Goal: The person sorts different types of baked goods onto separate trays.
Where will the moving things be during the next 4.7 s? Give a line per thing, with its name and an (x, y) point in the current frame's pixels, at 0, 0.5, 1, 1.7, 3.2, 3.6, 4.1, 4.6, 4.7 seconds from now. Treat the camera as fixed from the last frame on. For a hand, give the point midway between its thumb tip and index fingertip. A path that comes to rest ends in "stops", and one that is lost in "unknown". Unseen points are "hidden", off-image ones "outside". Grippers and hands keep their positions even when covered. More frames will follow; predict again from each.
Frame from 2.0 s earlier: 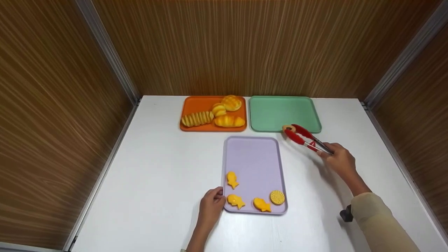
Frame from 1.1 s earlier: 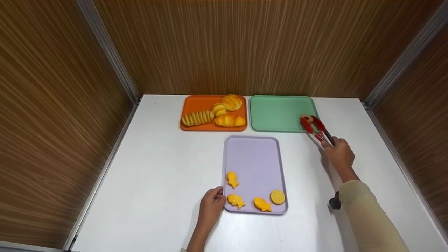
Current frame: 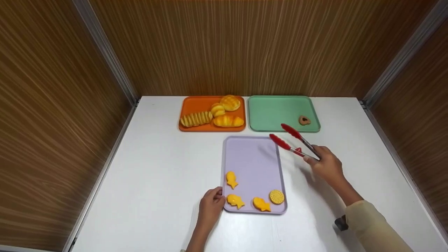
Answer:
red-tipped metal tongs: (296, 145) (279, 159) (272, 175) (261, 183) (261, 180) (262, 179) (271, 169) (284, 151) (288, 147)
yellow fish-shaped cracker: (231, 179) (231, 179) (231, 179) (231, 179) (243, 176) (244, 176) (251, 164) (267, 144) (271, 139)
right hand: (311, 150) (297, 162) (288, 176) (276, 182) (277, 180) (278, 180) (286, 171) (300, 154) (303, 151)

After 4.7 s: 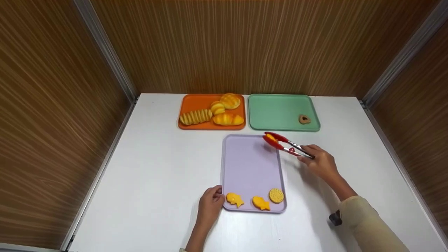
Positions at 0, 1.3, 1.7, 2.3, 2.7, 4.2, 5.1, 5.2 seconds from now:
red-tipped metal tongs: (288, 146) (303, 124) (302, 125) (302, 134) (303, 141) (303, 193) (300, 182) (298, 181)
yellow fish-shaped cracker: (272, 138) (294, 115) (292, 119) stops
round yellow cracker: (277, 196) (277, 196) (277, 196) (277, 196) (277, 196) (277, 196) (272, 181) (271, 179)
right hand: (303, 150) (314, 132) (311, 132) (316, 141) (318, 148) (323, 190) (318, 183) (316, 183)

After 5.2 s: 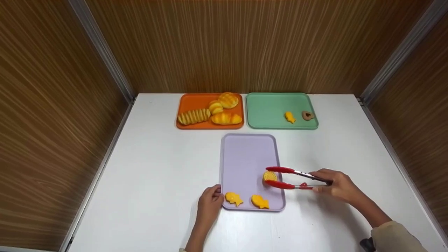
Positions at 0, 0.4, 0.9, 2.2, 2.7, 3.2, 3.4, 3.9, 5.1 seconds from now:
red-tipped metal tongs: (297, 179) (295, 169) (296, 147) (290, 124) (291, 128) (293, 143) (290, 151) (287, 176) (286, 196)
round yellow cracker: (270, 178) (268, 163) (274, 138) (277, 117) stops
right hand: (314, 180) (311, 172) (311, 153) (301, 130) (303, 134) (307, 148) (306, 155) (304, 176) (304, 195)

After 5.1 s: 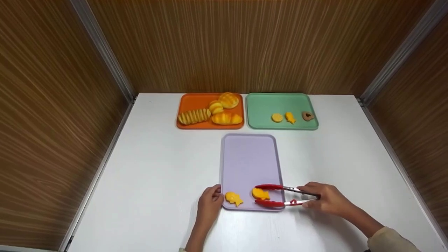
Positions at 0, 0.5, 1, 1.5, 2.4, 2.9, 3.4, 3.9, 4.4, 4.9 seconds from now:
red-tipped metal tongs: (286, 196) (287, 195) (287, 188) (289, 163) (286, 143) (282, 135) (278, 133) (277, 133) (275, 140) (276, 158)
yellow fish-shaped cracker: (260, 194) (261, 193) (262, 185) (266, 154) (269, 133) (269, 124) (264, 124) stops
right hand: (304, 195) (304, 195) (304, 188) (305, 166) (300, 148) (295, 141) (290, 139) (291, 139) (290, 147) (291, 161)

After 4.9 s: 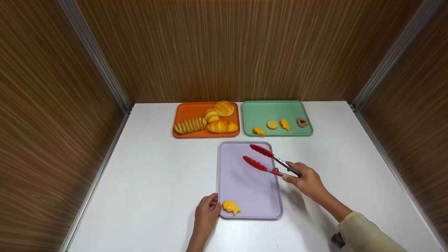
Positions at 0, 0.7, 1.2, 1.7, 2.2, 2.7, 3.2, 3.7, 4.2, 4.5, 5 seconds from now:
red-tipped metal tongs: (272, 165) (268, 192) (259, 205) (256, 205) (256, 206) (256, 204) (266, 187) (274, 163) (276, 149) (279, 143) (282, 136)
yellow fish-shaped cracker: (231, 207) (231, 207) (231, 207) (230, 205) (231, 205) (233, 204) (243, 183) (254, 156) (258, 140) (264, 133) (268, 126)
right hand: (287, 168) (286, 191) (276, 202) (274, 204) (272, 205) (273, 202) (283, 187) (290, 165) (291, 152) (293, 147) (293, 141)

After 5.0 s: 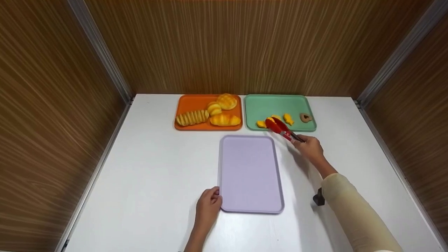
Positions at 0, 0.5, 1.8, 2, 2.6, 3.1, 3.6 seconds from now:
red-tipped metal tongs: (286, 131) (291, 126) (291, 136) (295, 140) (310, 157) (315, 164) (314, 166)
right hand: (296, 137) (301, 131) (303, 146) (306, 152) (318, 171) (324, 175) (324, 176)

